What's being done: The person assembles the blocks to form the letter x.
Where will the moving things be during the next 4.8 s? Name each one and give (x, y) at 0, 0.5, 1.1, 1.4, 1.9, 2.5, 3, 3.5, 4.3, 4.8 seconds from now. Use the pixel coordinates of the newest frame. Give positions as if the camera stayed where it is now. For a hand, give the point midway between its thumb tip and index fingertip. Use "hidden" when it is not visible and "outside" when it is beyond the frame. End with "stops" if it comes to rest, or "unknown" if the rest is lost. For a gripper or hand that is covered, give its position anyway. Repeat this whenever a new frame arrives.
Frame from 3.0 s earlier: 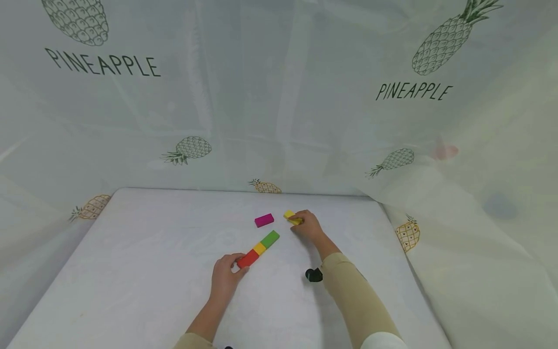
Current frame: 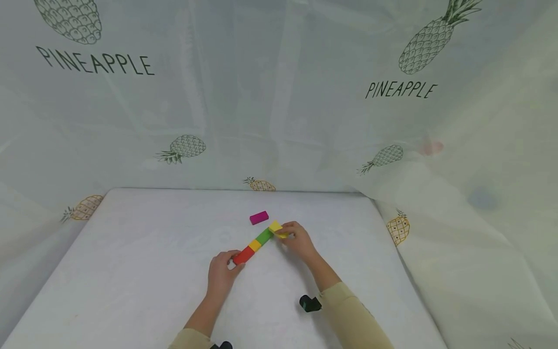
long yellow block: (278, 230) (275, 237) (273, 244) (270, 247) (267, 250) (266, 253) stops
right hand: (278, 239) (275, 245) (272, 251) (270, 255) (268, 259) stops

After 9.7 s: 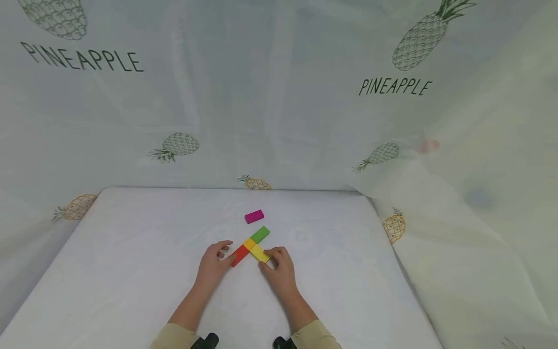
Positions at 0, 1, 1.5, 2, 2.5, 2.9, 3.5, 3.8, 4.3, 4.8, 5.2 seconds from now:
magenta block: (254, 216) (254, 216) (254, 216) (256, 216) (256, 216) (255, 216) (253, 218) (251, 222) (245, 224) (239, 229) (238, 230)
left hand: (233, 251) (243, 229) (249, 225) (254, 222) (256, 219) (255, 219) (252, 221) (251, 225) (245, 227) (238, 232) (238, 234)

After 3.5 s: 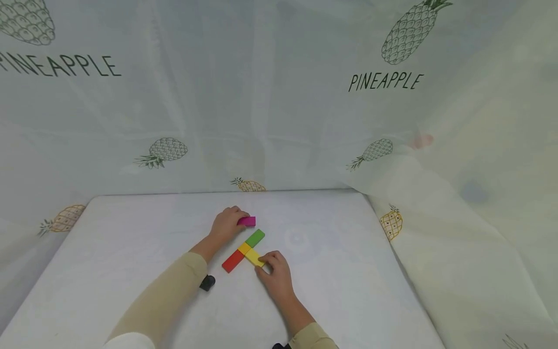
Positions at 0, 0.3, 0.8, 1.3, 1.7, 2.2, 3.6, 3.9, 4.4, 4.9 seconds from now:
magenta block: (247, 221) (245, 225) (238, 228) (233, 233) (231, 234) (232, 237) stops
left hand: (246, 225) (245, 228) (238, 231) (232, 236) (231, 238) (232, 241) (235, 245) (234, 245) (233, 240) (230, 238)

